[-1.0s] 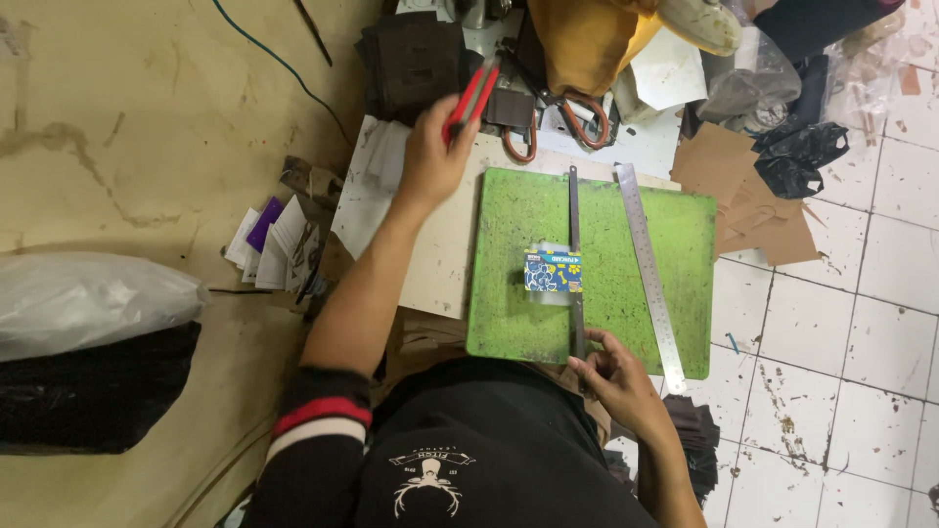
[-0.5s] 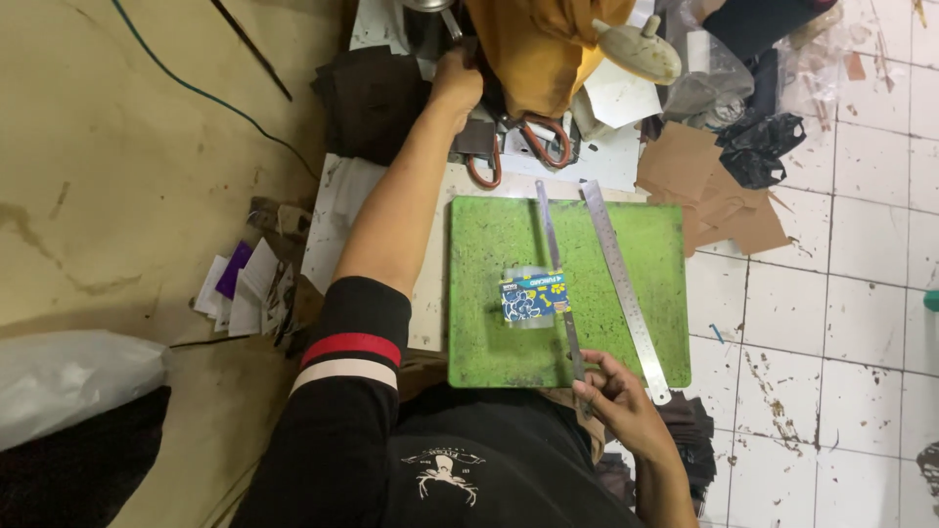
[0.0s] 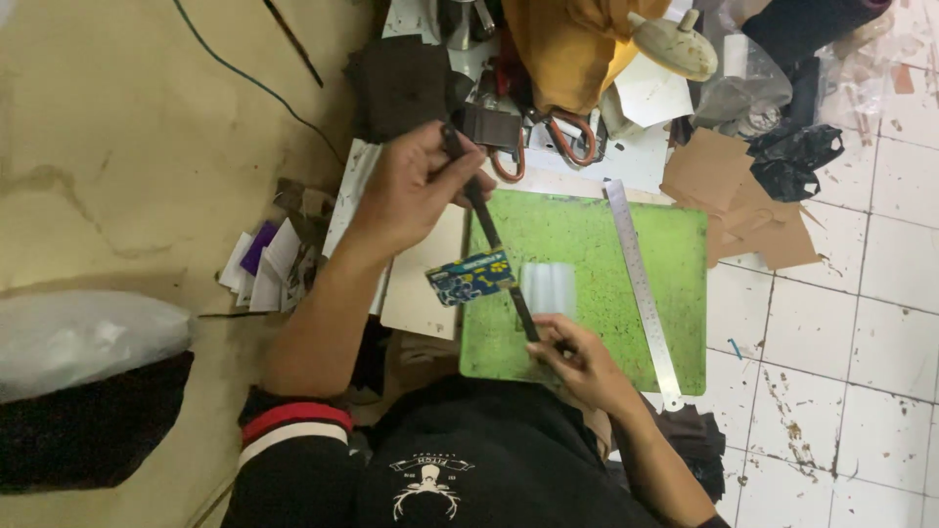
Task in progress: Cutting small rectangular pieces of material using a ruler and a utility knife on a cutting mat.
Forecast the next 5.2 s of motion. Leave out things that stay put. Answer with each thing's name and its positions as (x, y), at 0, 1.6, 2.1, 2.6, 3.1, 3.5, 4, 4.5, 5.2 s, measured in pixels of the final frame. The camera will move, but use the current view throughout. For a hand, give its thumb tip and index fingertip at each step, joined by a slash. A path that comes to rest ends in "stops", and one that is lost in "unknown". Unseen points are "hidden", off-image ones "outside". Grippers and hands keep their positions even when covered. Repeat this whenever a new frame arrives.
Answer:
narrow metal strip with blue and yellow label: (502, 258) (326, 64) (301, 35) (303, 27) (300, 34) hidden hidden hidden hidden
bunch of clear plastic sheets: (549, 290) (542, 290) (538, 277) (538, 271) (540, 277) (557, 281) (544, 307) (528, 309) (479, 313)
left hand: (483, 159)/(484, 149) outside outside outside outside (489, 205)/(475, 216) (479, 267)/(484, 225) (502, 293)/(510, 267) (505, 294)/(492, 275)
right hand: (535, 355)/(530, 325) (559, 279)/(572, 255) (559, 274)/(570, 252) (558, 270)/(570, 249) (561, 276)/(570, 258) (590, 265)/(595, 251) (538, 309)/(558, 257) (577, 298)/(580, 265) (547, 300)/(552, 288)

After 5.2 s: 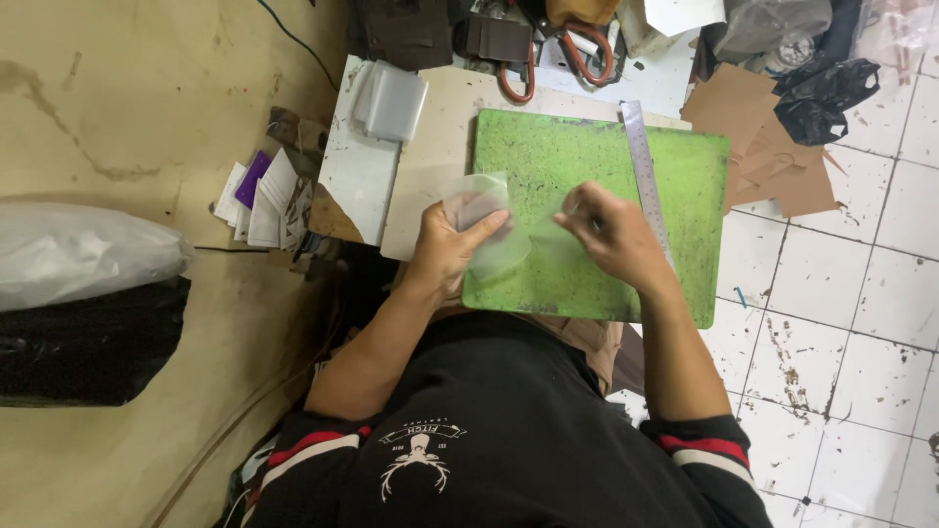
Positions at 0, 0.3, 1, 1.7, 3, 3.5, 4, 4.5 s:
wide steel ruler: (650, 208) (650, 208) (649, 220) (549, 151) outside outside hidden hidden
bunch of clear plastic sheets: (489, 227) (509, 225) (509, 240) (539, 332) (462, 238) (456, 232) stops
left hand: (515, 216)/(502, 197) (498, 199)/(501, 193) (529, 225)/(528, 223) (541, 337)/(551, 331) (445, 232)/(446, 229) (461, 217)/(463, 218) (458, 218)/(454, 230) (459, 215)/(460, 223)
right hand: (559, 227)/(565, 214) (539, 233)/(545, 191) (645, 245)/(666, 235) (550, 211)/(557, 205) (536, 31)/(537, 4) (516, 16)/outside (528, 12)/outside (486, 52)/(496, 7)

